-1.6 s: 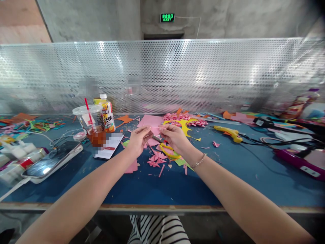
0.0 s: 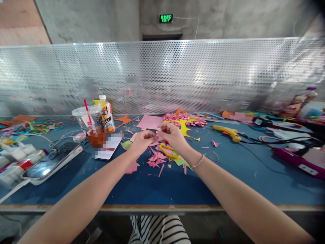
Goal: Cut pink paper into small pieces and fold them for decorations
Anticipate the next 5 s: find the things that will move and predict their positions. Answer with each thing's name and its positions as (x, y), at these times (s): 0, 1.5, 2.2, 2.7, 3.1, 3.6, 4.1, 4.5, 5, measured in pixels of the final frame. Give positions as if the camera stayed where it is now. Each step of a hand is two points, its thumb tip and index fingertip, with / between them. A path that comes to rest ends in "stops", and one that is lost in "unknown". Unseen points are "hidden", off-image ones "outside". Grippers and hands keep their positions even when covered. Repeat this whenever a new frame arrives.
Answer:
left hand: (159, 138)/(157, 137) (162, 141)/(159, 140) (162, 142)/(159, 141) (161, 141)/(159, 141) (160, 142)/(159, 142) (155, 134)/(153, 134) (154, 133)/(153, 134) (152, 130)/(151, 132) (152, 130)/(149, 133)
right hand: (158, 132)/(158, 129) (157, 131)/(160, 133) (159, 132)/(162, 132) (160, 128)/(159, 130) (159, 130)/(160, 131) (155, 134)/(159, 137) (156, 136)/(158, 137) (152, 137)/(153, 137) (154, 137)/(158, 141)

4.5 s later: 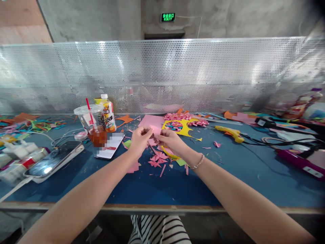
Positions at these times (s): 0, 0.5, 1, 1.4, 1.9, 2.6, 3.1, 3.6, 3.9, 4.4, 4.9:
left hand: (153, 130)/(152, 132) (153, 129)/(151, 132) (160, 138)/(157, 138) (155, 134)/(153, 134) (155, 134)/(154, 136) (154, 134)/(154, 131) (154, 135)/(153, 131) (156, 135)/(153, 133) (156, 136)/(154, 132) (153, 135)/(155, 132) (156, 135)/(154, 131)
right hand: (154, 137)/(155, 137) (155, 137)/(160, 140) (163, 133)/(156, 129) (164, 143)/(163, 141) (158, 134)/(160, 139) (159, 133)/(162, 133) (159, 135)/(159, 132) (160, 134)/(158, 129) (158, 134)/(158, 132) (164, 130)/(161, 132) (158, 134)/(157, 131)

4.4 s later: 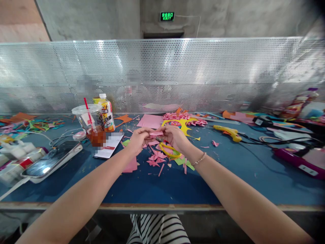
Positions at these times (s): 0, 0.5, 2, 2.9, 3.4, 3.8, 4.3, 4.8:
right hand: (163, 129)/(160, 132) (157, 133)/(156, 130) (160, 131)/(159, 131) (157, 129)/(161, 135) (157, 133)/(161, 130) (158, 133)/(158, 128) (160, 135)/(158, 130) (160, 130)/(156, 132)

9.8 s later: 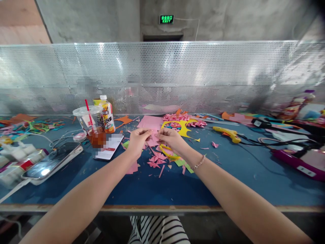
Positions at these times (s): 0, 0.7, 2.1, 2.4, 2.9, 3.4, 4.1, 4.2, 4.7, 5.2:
small pink paper square: (154, 135) (151, 131) (141, 125) (141, 125) (142, 125) (142, 125) (146, 127) (148, 128) (154, 136) (154, 133)
yellow-handled scissors: (167, 150) (167, 150) (164, 132) (160, 135) (158, 137) (160, 140) (162, 144) (164, 145) (166, 149) (166, 149)
left hand: (153, 131)/(153, 131) (153, 135)/(150, 127) (143, 124)/(141, 127) (142, 124)/(141, 128) (143, 125)/(141, 130) (143, 125)/(141, 130) (149, 127)/(145, 132) (151, 129)/(146, 131) (155, 133)/(151, 132) (154, 135)/(155, 132)

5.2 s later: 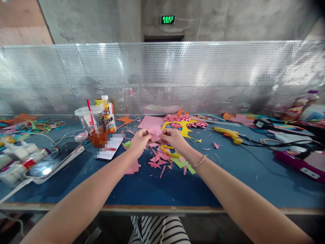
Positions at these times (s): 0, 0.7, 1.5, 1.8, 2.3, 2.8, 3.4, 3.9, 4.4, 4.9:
right hand: (157, 135)/(161, 137) (164, 135)/(162, 132) (158, 136)/(159, 130) (159, 134)/(161, 134) (166, 132)/(161, 130) (166, 132)/(159, 130) (164, 133)/(158, 131) (162, 134)/(159, 132) (160, 136)/(158, 135) (160, 135)/(158, 135)

